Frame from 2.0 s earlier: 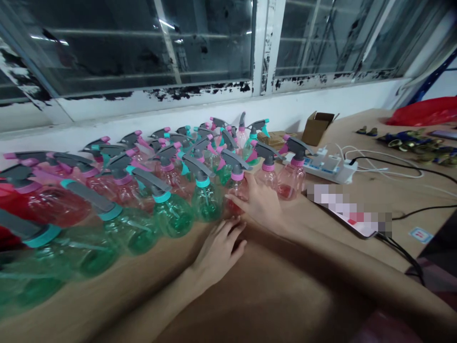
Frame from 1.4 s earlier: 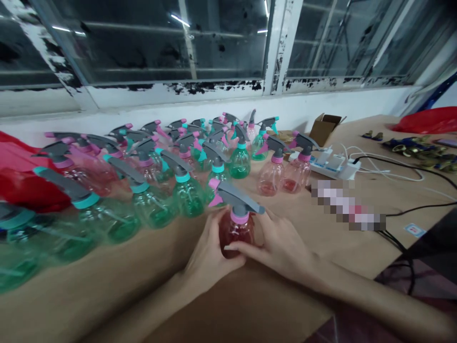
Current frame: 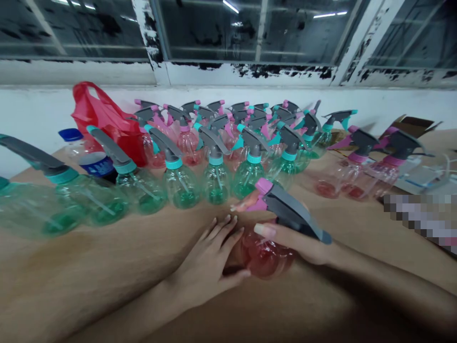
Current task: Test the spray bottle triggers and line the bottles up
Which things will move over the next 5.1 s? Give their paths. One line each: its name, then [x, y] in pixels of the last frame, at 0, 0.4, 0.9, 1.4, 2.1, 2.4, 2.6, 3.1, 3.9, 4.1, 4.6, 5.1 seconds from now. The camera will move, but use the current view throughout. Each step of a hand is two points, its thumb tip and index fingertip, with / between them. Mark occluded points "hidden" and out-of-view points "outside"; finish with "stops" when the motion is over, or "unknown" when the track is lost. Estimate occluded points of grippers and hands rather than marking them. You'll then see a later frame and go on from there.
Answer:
pink spray bottle with grey trigger head: [271, 235] [274, 236] [274, 231] [273, 231] [273, 231] [275, 232] [273, 228] stops
right hand: [255, 233]/[246, 214] [258, 227]/[246, 215] [255, 214]/[247, 201] [255, 214]/[246, 201] [254, 217]/[247, 204] [254, 218]/[259, 219] [255, 210]/[253, 208] [256, 211]/[248, 196] [256, 211]/[249, 198] [255, 213]/[249, 200] [260, 208]/[262, 214] [259, 207]/[253, 199]

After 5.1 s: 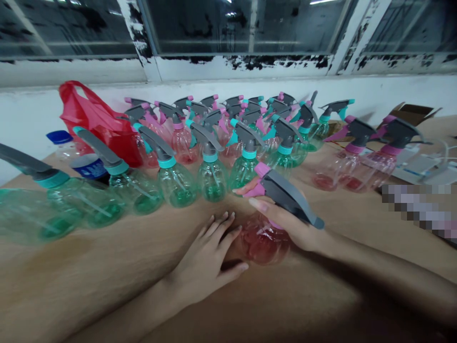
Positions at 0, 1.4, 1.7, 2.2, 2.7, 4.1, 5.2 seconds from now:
pink spray bottle with grey trigger head: [269, 223] [271, 224] [271, 223] [271, 223] [272, 223] [272, 223] [317, 164]
left hand: [246, 268]/[241, 231] [247, 267]/[240, 231] [246, 268]/[240, 231] [246, 267]/[240, 232] [246, 267]/[241, 231] [243, 265]/[241, 228] [302, 235]/[304, 215]
right hand: [252, 204]/[247, 196] [252, 206]/[254, 207] [253, 205]/[250, 199] [253, 205]/[247, 197] [253, 206]/[249, 199] [257, 227]/[252, 194] [315, 162]/[316, 148]

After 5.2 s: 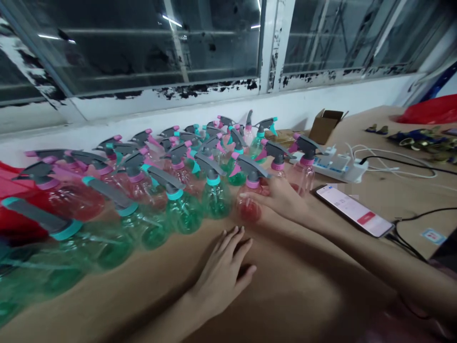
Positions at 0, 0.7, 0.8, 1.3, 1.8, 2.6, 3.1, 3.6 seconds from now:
pink spray bottle with grey trigger head: [251, 191] [244, 180] stops
pink spray bottle with grey trigger head: [276, 169] [276, 169] [276, 169] [276, 169] [274, 178] [210, 324] outside [171, 309]
left hand: [250, 268]/[252, 244] [252, 262]/[256, 239] [252, 262]/[256, 238] [250, 256]/[255, 234] [249, 253]/[257, 236] outside/[199, 291] unknown
right hand: [244, 194]/[246, 177] [236, 182]/[244, 171] [237, 184]/[246, 168] [285, 178]/[287, 173] [271, 183]/[279, 168] outside/[197, 313] outside/[97, 327] [136, 309]/[135, 284]

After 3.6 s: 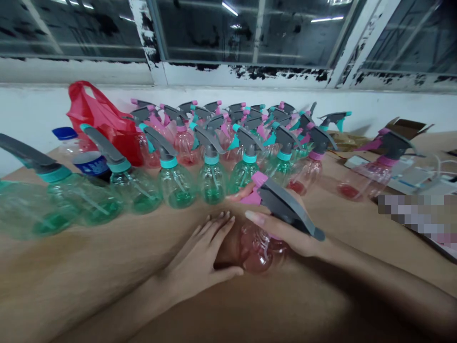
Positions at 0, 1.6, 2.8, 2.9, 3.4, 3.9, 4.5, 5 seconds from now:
pink spray bottle with grey trigger head: [266, 232] hidden [273, 225] stops
left hand: [242, 273]/[238, 221] [237, 258]/[235, 228] stops

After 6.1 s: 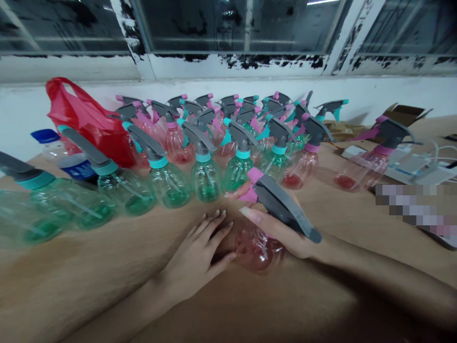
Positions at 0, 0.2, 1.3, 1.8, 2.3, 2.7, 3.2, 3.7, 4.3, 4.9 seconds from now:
pink spray bottle with grey trigger head: [263, 228] [267, 232] [263, 228] [263, 228] [264, 227] [265, 228] [263, 231] [268, 234] [343, 200] [335, 156]
left hand: [233, 255]/[231, 225] [233, 256]/[231, 225] [233, 255]/[231, 225] [233, 255]/[231, 225] [233, 255]/[231, 225] [232, 254]/[232, 224] [232, 254]/[232, 224] [230, 253]/[229, 224] [282, 251]/[284, 229] [329, 233]/[334, 215]
right hand: [245, 216]/[243, 206] [247, 213]/[245, 211] [245, 217]/[240, 203] [246, 216]/[239, 201] [246, 213]/[243, 204] [248, 217]/[243, 205] [247, 226]/[237, 201] [254, 253]/[250, 206] [340, 210]/[339, 193] [335, 158]/[340, 148]

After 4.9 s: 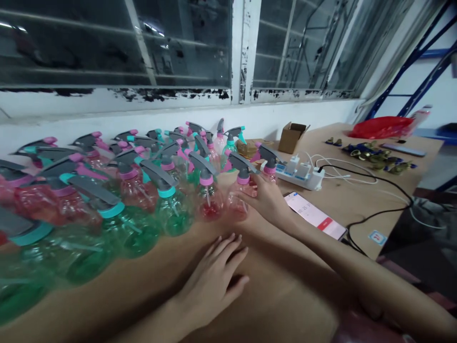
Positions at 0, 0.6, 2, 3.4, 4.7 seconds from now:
pink spray bottle with grey trigger head: [268, 171] [268, 171] [236, 277] outside outside
left hand: [244, 278]/[249, 251] [242, 278]/[248, 252] [245, 318]/[231, 261] outside outside
right hand: [236, 192]/[243, 179] [233, 183]/[239, 174] [224, 317]/[238, 276] outside outside

